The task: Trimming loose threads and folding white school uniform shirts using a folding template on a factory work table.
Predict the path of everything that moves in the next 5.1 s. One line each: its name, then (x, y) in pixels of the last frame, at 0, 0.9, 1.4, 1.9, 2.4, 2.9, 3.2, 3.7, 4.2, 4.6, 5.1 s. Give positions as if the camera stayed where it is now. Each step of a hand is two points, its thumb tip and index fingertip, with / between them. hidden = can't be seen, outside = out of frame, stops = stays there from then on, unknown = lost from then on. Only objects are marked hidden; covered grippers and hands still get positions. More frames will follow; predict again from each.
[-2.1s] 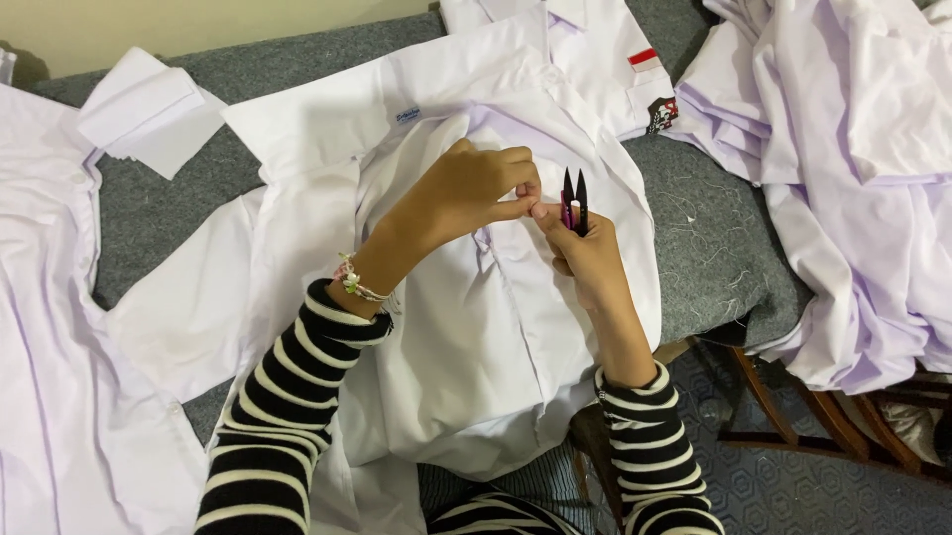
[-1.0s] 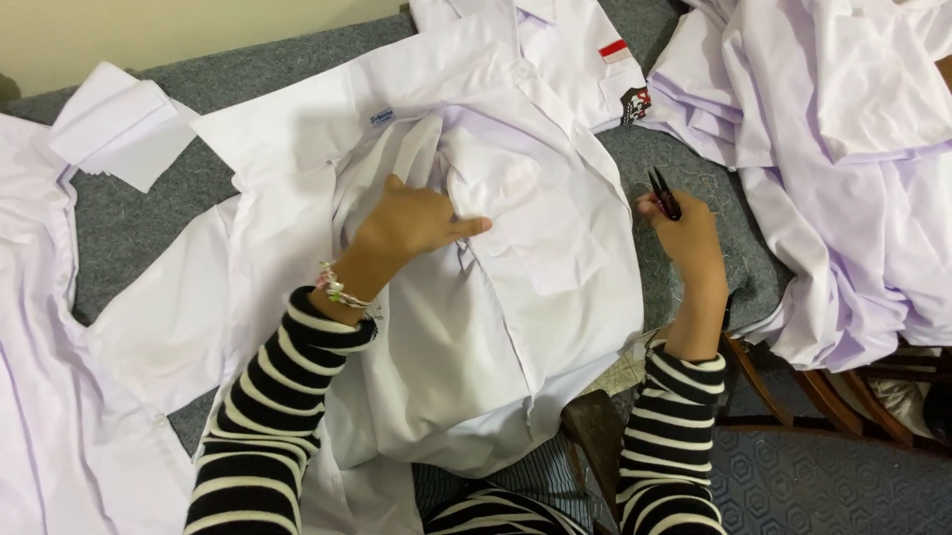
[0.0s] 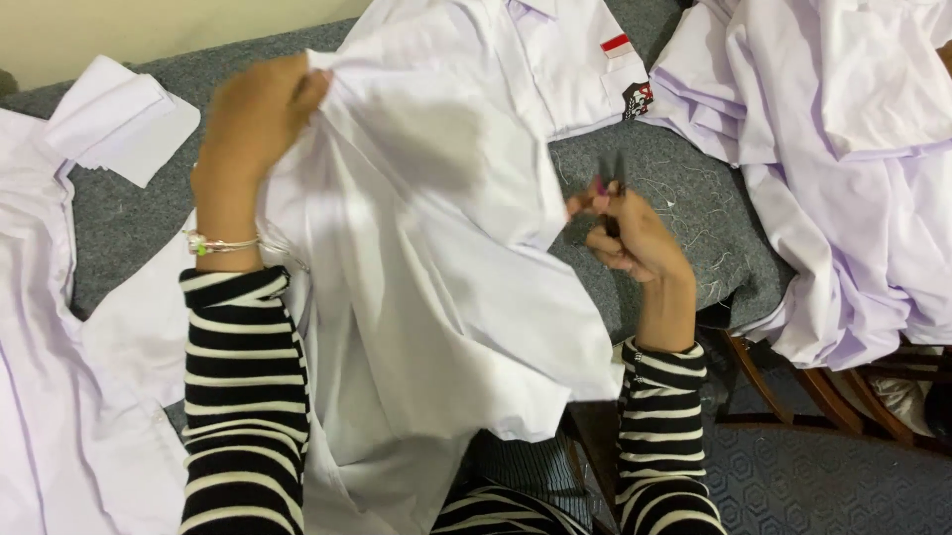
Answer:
white short-sleeved uniform shirt: (416, 253) (421, 252) (404, 240) (408, 247) (416, 240) (414, 269) (423, 269) (419, 279) (413, 279) (414, 283) (406, 285)
black and pink thread snips: (610, 190) (637, 191) (645, 192) (579, 210) (668, 164) (641, 170) (597, 183) (492, 213) (482, 208) (534, 192) (691, 217)
left hand: (326, 75)/(295, 105) (311, 38)/(290, 48) (529, 315)/(532, 301) (495, 345)/(488, 344) (485, 336)/(473, 325) (471, 264)/(494, 189) (472, 256)/(493, 157) (462, 273)/(472, 170) (454, 260)/(466, 182) (447, 259)/(463, 180) (513, 251)/(511, 222)
right hand: (592, 188)/(594, 205) (589, 191)/(610, 177) (606, 206)/(641, 216) (541, 243)/(570, 222) (620, 151)/(653, 173) (592, 189)/(633, 188) (552, 189)/(582, 193) (493, 226)/(488, 202) (473, 211)/(488, 213) (509, 201)/(524, 197) (668, 211)/(677, 224)

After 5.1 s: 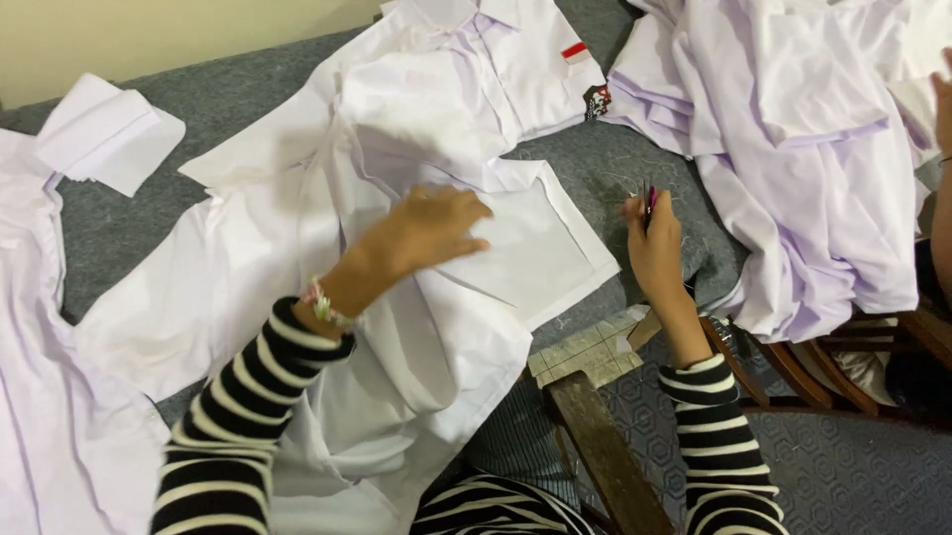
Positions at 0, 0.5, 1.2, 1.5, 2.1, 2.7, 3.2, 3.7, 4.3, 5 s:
white short-sleeved uniform shirt: (387, 282) (376, 261) (364, 260) (366, 259) (366, 260) (374, 253) stops
black and pink thread snips: (649, 205) (640, 224) (659, 269) (667, 275) (645, 276) (648, 284) (632, 303) (625, 303) (646, 300) (652, 297)
left hand: (486, 244)/(483, 219) (474, 351)/(478, 340) (449, 361)/(451, 349) (444, 369)/(447, 356) (567, 308)/(564, 293) (601, 291)/(594, 285) (599, 281)/(595, 277) (598, 280)/(595, 277) (600, 277)/(596, 274) (592, 289)/(598, 262)
right hand: (627, 201)/(636, 212) (601, 226)/(623, 237) (603, 291)/(639, 287) (612, 292)/(646, 290) (605, 289)/(633, 290) (611, 288)/(634, 298) (621, 310)/(627, 295) (615, 313)/(622, 295) (623, 306)/(635, 289) (620, 296)/(619, 293)

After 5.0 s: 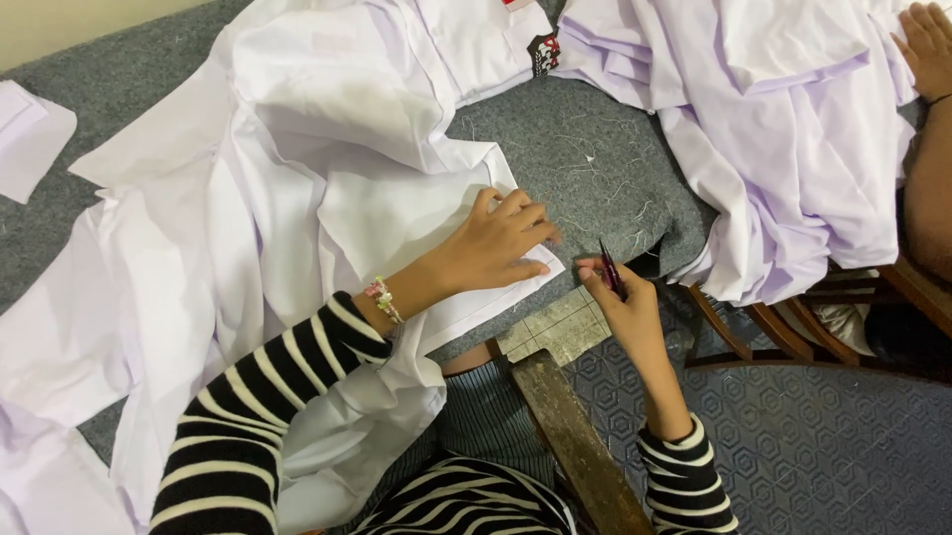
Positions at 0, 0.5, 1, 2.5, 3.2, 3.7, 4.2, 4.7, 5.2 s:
white short-sleeved uniform shirt: (305, 238) (299, 242) (301, 239) (318, 274) (303, 297) (282, 268) (275, 271) (250, 320) (249, 319)
black and pink thread snips: (611, 270) (590, 264) (601, 254) (658, 171) (436, 208) (554, 88) (391, 312) (372, 482) (320, 443)
left hand: (547, 266)/(552, 236) (547, 268)/(535, 245) (546, 267)/(540, 243) (294, 393)/(300, 344) (103, 330)/(67, 323) outside (90, 424)/(72, 429) outside outside/(34, 469)
right hand: (578, 271)/(578, 267) (562, 263)/(563, 264) (579, 254)/(579, 259) (640, 158)/(646, 179) (450, 205)/(449, 203) (537, 103)/(562, 105) (393, 374)/(400, 316) (370, 509)/(364, 503) (319, 465)/(323, 471)

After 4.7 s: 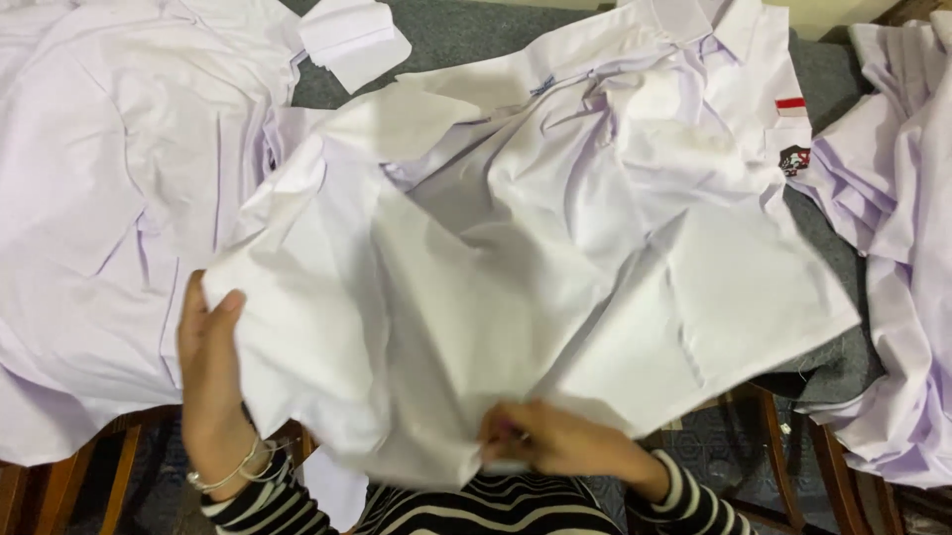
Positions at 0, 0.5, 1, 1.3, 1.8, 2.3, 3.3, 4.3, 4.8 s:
white short-sleeved uniform shirt: (498, 260) (505, 260) (533, 246) (543, 243) (536, 254) (531, 270) (554, 294) (561, 287) (528, 284)
black and pink thread snips: (513, 432) (497, 380) (613, 271) (655, 300) (598, 418) (724, 268) (794, 269) stops
left hand: (240, 293)/(230, 254) (263, 311)/(314, 287) (454, 437)/(444, 445) (361, 332)/(357, 304) (348, 338)/(330, 361) (380, 315)/(367, 298) (394, 296)/(391, 278) (456, 239)/(434, 232) (537, 294)/(546, 285)
right hand: (493, 453)/(485, 446) (478, 396)/(474, 402) (593, 285)/(612, 262) (612, 325)/(643, 324) (587, 444)/(578, 430) (683, 279)/(722, 287) (770, 264)/(791, 276) (697, 255)/(712, 266) (511, 335)/(566, 251)

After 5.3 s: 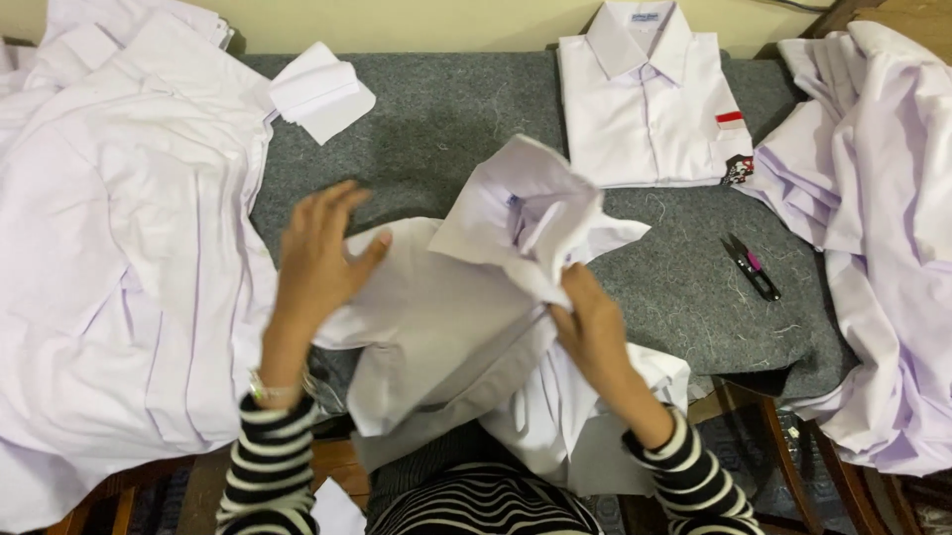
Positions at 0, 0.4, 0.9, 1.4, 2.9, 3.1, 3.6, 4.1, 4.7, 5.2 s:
white short-sleeved uniform shirt: (498, 312) (555, 268) (480, 211) (436, 248) (464, 240) (463, 239) (457, 195) (471, 170) (463, 254) (465, 257)
left hand: (389, 237)/(366, 196) (409, 259)/(427, 269) (380, 314)/(366, 276) (242, 336)/(242, 323) (320, 363)/(316, 328) (363, 361)/(365, 295) (358, 244)/(365, 204) (359, 245)/(364, 207) (362, 425)/(387, 374) (320, 329)/(339, 276)
right hand: (547, 303)/(546, 280) (632, 181)/(650, 168) (445, 17)/(471, 14) (460, 197)/(445, 148) (653, 297)/(668, 299) (624, 348)/(641, 344) (663, 136)/(674, 148) (722, 137)/(728, 98) (705, 349)/(693, 343) (695, 288)/(699, 302)

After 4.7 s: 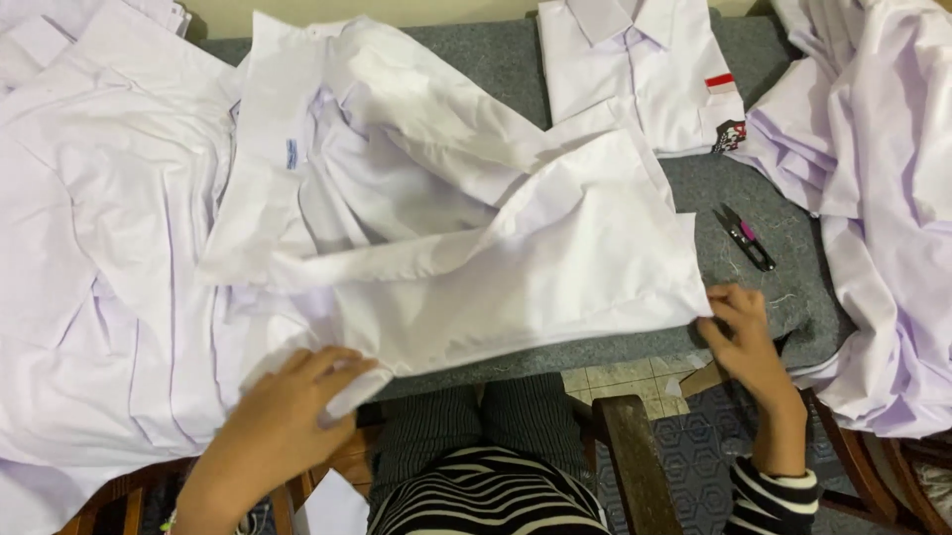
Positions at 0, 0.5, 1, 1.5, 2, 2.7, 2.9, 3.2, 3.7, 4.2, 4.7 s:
white short-sleeved uniform shirt: (446, 238) (450, 241) (466, 227) (467, 226) (448, 231) (431, 148) (433, 155) (445, 159) (456, 189) (457, 215) (453, 210)
left hand: (351, 418)/(375, 365) (302, 323)/(318, 268) (294, 140)/(311, 141) (278, 171)/(267, 159) (286, 219)/(281, 229) (163, 47)/(118, 31) (227, 86)/(177, 74) (282, 183)/(210, 173) (261, 273)/(168, 223) (283, 330)/(228, 283) (301, 382)/(273, 352)
right hand: (700, 321)/(688, 316) (687, 261)/(691, 274) (710, 339)/(715, 333) (718, 292)/(730, 262) (645, 250)/(664, 267) (706, 81)/(725, 68) (653, 130)/(671, 115) (661, 174)/(677, 181) (693, 247)/(715, 233) (684, 267)/(727, 240) (484, 350)/(478, 330)

